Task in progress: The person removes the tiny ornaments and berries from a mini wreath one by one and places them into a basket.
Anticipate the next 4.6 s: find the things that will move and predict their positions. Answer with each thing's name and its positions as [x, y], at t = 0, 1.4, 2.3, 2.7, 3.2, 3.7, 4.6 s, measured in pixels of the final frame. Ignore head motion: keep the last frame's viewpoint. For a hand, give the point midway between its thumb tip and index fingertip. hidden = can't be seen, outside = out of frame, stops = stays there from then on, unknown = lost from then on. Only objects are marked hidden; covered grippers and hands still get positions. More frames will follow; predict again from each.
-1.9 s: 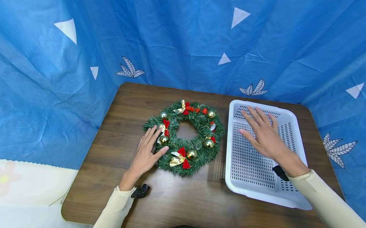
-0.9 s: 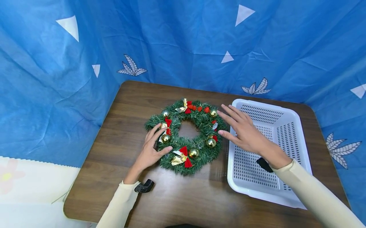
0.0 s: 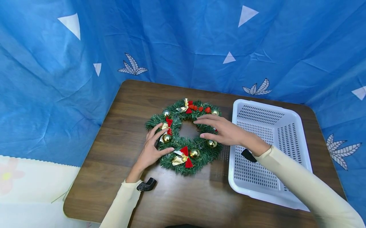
small gold ball ornament: [166, 138] [166, 138] [167, 140] [167, 140] [167, 140] [166, 137] [170, 131]
right hand: [198, 130] [167, 137] [165, 142] [164, 142] [165, 143] [164, 140] [169, 132]

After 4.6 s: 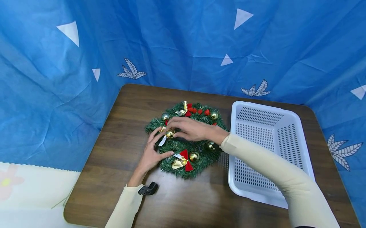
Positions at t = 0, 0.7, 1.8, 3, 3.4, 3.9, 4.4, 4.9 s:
small gold ball ornament: [170, 134] [180, 127] [212, 108] [233, 110] [242, 111] [245, 115] [246, 123] [243, 126]
right hand: [168, 135] [179, 127] [212, 108] [236, 110] [246, 112] [248, 116] [248, 125] [245, 127]

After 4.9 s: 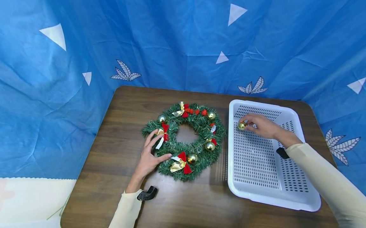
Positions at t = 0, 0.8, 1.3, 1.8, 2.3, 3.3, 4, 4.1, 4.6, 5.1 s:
small gold ball ornament: [241, 126] [241, 127] [245, 133] stops
right hand: [243, 126] [243, 126] [244, 123] [246, 119] [244, 114] [237, 107] [222, 105] [220, 105] [212, 106] [201, 110]

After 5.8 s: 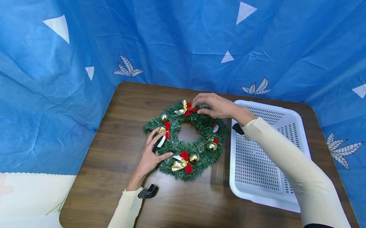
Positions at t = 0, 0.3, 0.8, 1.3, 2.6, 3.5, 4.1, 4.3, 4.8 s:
small gold ball ornament: [164, 117] [164, 117] [164, 117] [164, 117] [164, 118] [164, 117] [166, 114] [169, 112] [178, 110]
right hand: [194, 111] [185, 110] [170, 113] [162, 116] [161, 120] [162, 119] [163, 116] [166, 114] [175, 110]

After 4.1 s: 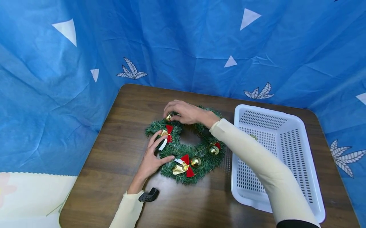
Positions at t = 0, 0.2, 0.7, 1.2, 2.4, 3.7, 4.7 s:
small gold ball ornament: [169, 117] [172, 115] [181, 113] [191, 113] [221, 108] [242, 115] [253, 125]
right hand: [166, 119] [169, 117] [177, 114] [189, 114] [221, 109] [245, 114] [254, 125]

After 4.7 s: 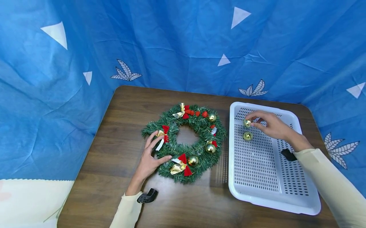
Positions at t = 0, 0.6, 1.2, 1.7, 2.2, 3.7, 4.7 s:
small gold ball ornament: [248, 123] [247, 125] [243, 130] stops
right hand: [249, 123] [250, 123] [250, 121] [247, 120] [243, 117] [224, 114] [213, 117]

